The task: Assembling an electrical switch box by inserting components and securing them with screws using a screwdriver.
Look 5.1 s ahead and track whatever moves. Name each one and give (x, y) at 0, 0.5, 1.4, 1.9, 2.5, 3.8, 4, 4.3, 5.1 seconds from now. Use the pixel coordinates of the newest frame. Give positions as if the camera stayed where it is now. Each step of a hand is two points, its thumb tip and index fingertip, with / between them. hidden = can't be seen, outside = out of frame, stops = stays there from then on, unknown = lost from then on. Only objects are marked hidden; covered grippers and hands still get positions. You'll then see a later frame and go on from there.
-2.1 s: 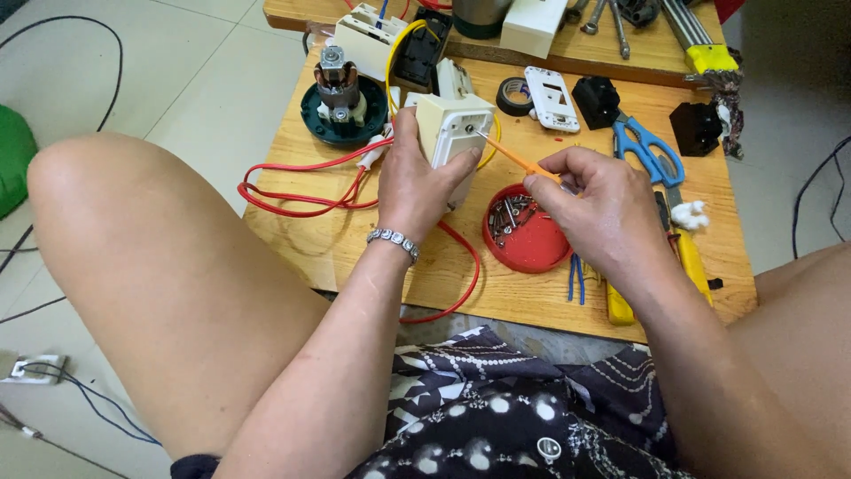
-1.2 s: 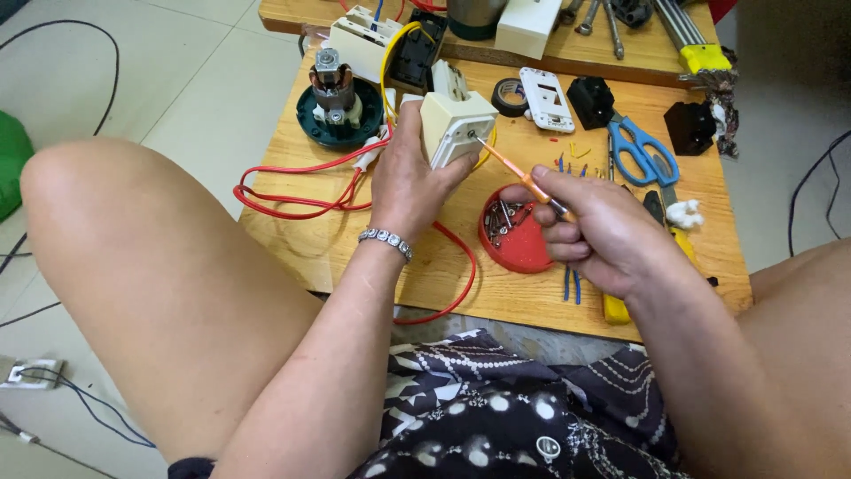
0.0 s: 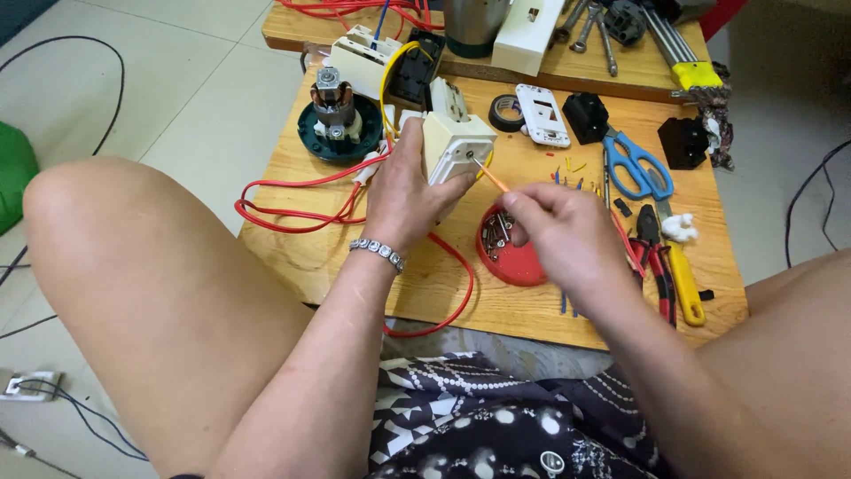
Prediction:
white electrical switch box: (457, 149) (459, 150) (428, 151) (449, 159) (498, 169) (505, 199) (504, 196) (506, 198) (444, 175)
small orange screwdriver: (501, 186) (522, 209) (545, 200) (512, 210) (559, 216) (546, 198) (544, 194) (545, 198) (544, 212)
left hand: (471, 175)/(437, 137) (469, 178)/(436, 140) (453, 133)/(413, 131) (451, 132)/(429, 138) (453, 135)/(445, 142) (528, 185)/(494, 172) (530, 184)/(494, 168) (535, 190)/(497, 169) (483, 167)/(437, 153)
right hand: (510, 204)/(499, 208) (516, 170)/(505, 197) (545, 166)/(529, 159) (492, 190)/(491, 189) (549, 161)/(546, 171) (528, 170)/(526, 164) (526, 176)/(525, 161) (533, 177)/(529, 161) (535, 207)/(539, 198)

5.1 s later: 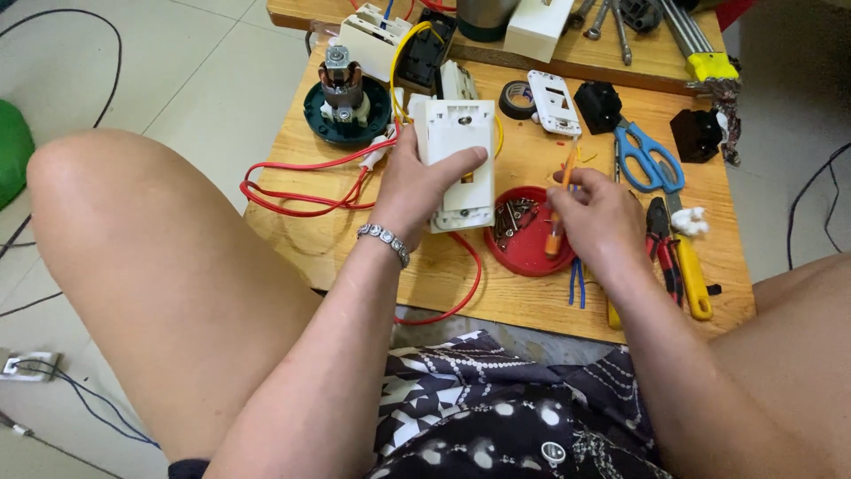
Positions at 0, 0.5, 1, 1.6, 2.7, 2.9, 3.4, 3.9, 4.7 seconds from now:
white electrical switch box: (457, 160) (451, 144) (446, 139) (449, 134) (453, 132) (453, 131) (455, 132) (461, 133) (465, 140)
small orange screwdriver: (561, 200) (532, 211) stops
large yellow and red screwdriver: (614, 309) (618, 253) (608, 211) (594, 273) (598, 276) (599, 275) (598, 276) (592, 281) (578, 298)
left hand: (498, 152)/(450, 137) (475, 157)/(434, 121) (469, 156)/(428, 113) (466, 162)/(429, 112) (473, 161)/(436, 111) (475, 160)/(433, 110) (475, 163)/(435, 111) (476, 166)/(443, 114) (480, 176)/(443, 110)
right hand: (547, 196)/(551, 187) (605, 234)/(639, 220) (611, 188)/(608, 162) (580, 294)/(563, 242) (579, 294)/(565, 243) (578, 296)/(568, 244) (578, 298)/(567, 242) (599, 283)/(570, 239) (564, 326)/(580, 281)

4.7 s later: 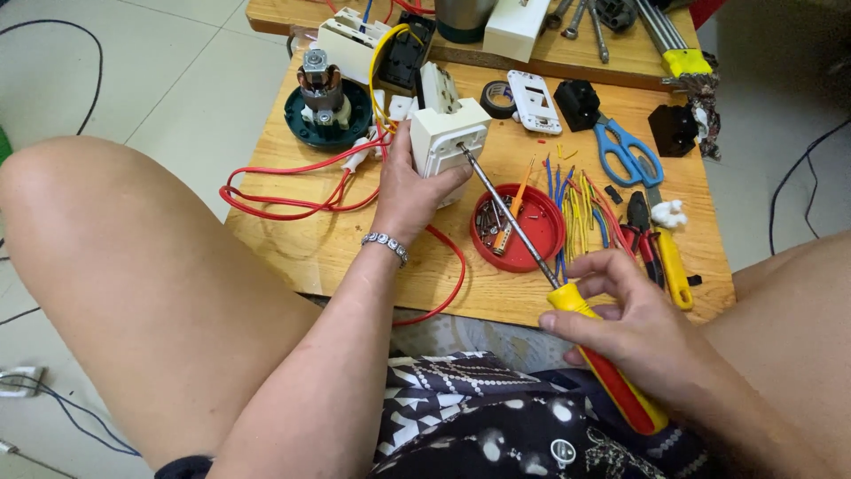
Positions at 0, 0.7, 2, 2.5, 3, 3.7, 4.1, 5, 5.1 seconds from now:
right hand: (549, 321)/(564, 277) (569, 315)/(565, 307) (557, 337)/(570, 295) (567, 339)/(575, 312) (590, 341)/(586, 321) (595, 349)/(594, 311) (604, 337)/(589, 315) (579, 359)/(607, 317) (601, 354)/(590, 338)

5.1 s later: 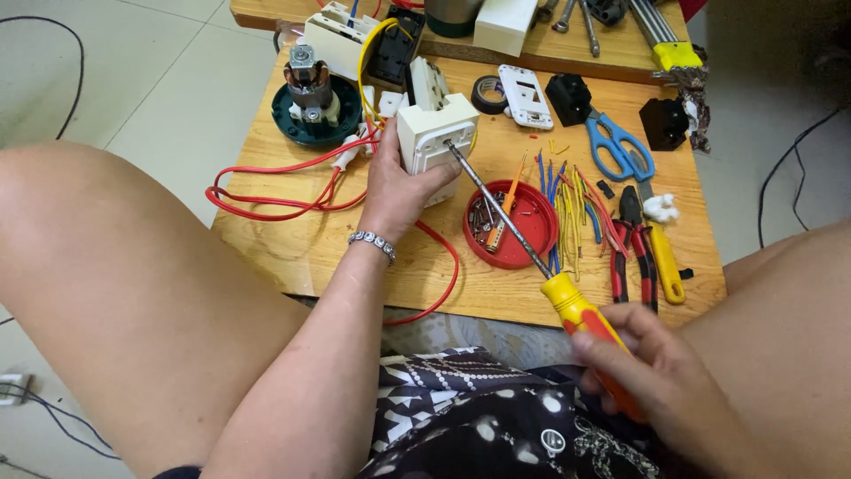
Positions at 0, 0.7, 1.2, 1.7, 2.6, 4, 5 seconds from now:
right hand: (590, 345)/(580, 330) (586, 340)/(580, 308) (575, 358)/(585, 316) (593, 327)/(560, 340) (602, 330)/(569, 319) (619, 292)/(578, 326) (578, 315)/(579, 302)

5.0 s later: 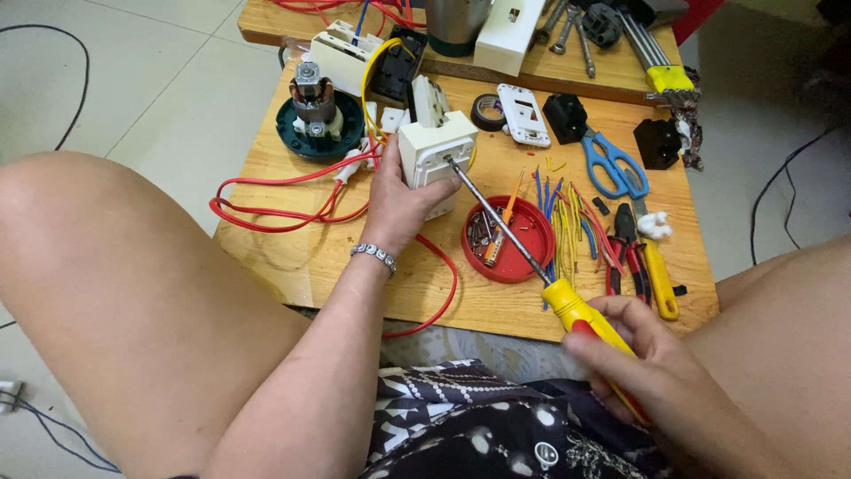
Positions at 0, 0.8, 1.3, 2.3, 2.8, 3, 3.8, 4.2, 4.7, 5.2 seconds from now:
right hand: (575, 331)/(577, 318) (596, 324)/(570, 311) (565, 352)/(575, 316) (572, 358)/(568, 326) (590, 336)/(562, 327) (582, 352)/(567, 345) (617, 314)/(568, 350) (611, 313)/(553, 339) (576, 337)/(572, 313) (582, 340)/(578, 320)

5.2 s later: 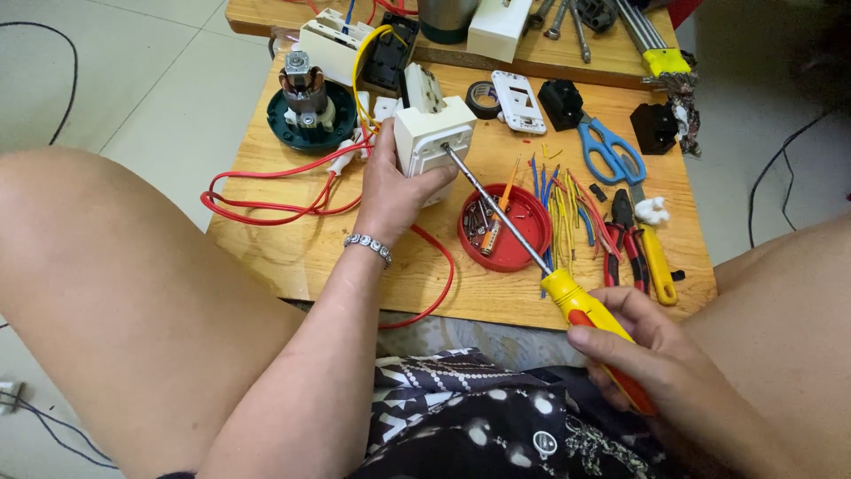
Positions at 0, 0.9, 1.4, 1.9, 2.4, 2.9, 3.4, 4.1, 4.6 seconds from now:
right hand: (577, 329)/(574, 310) (589, 320)/(584, 306) (595, 313)/(573, 304) (594, 314)/(559, 327) (611, 296)/(576, 322) (586, 318)/(575, 295) (586, 320)/(571, 309) (585, 311)/(567, 299) (576, 336)/(577, 294)

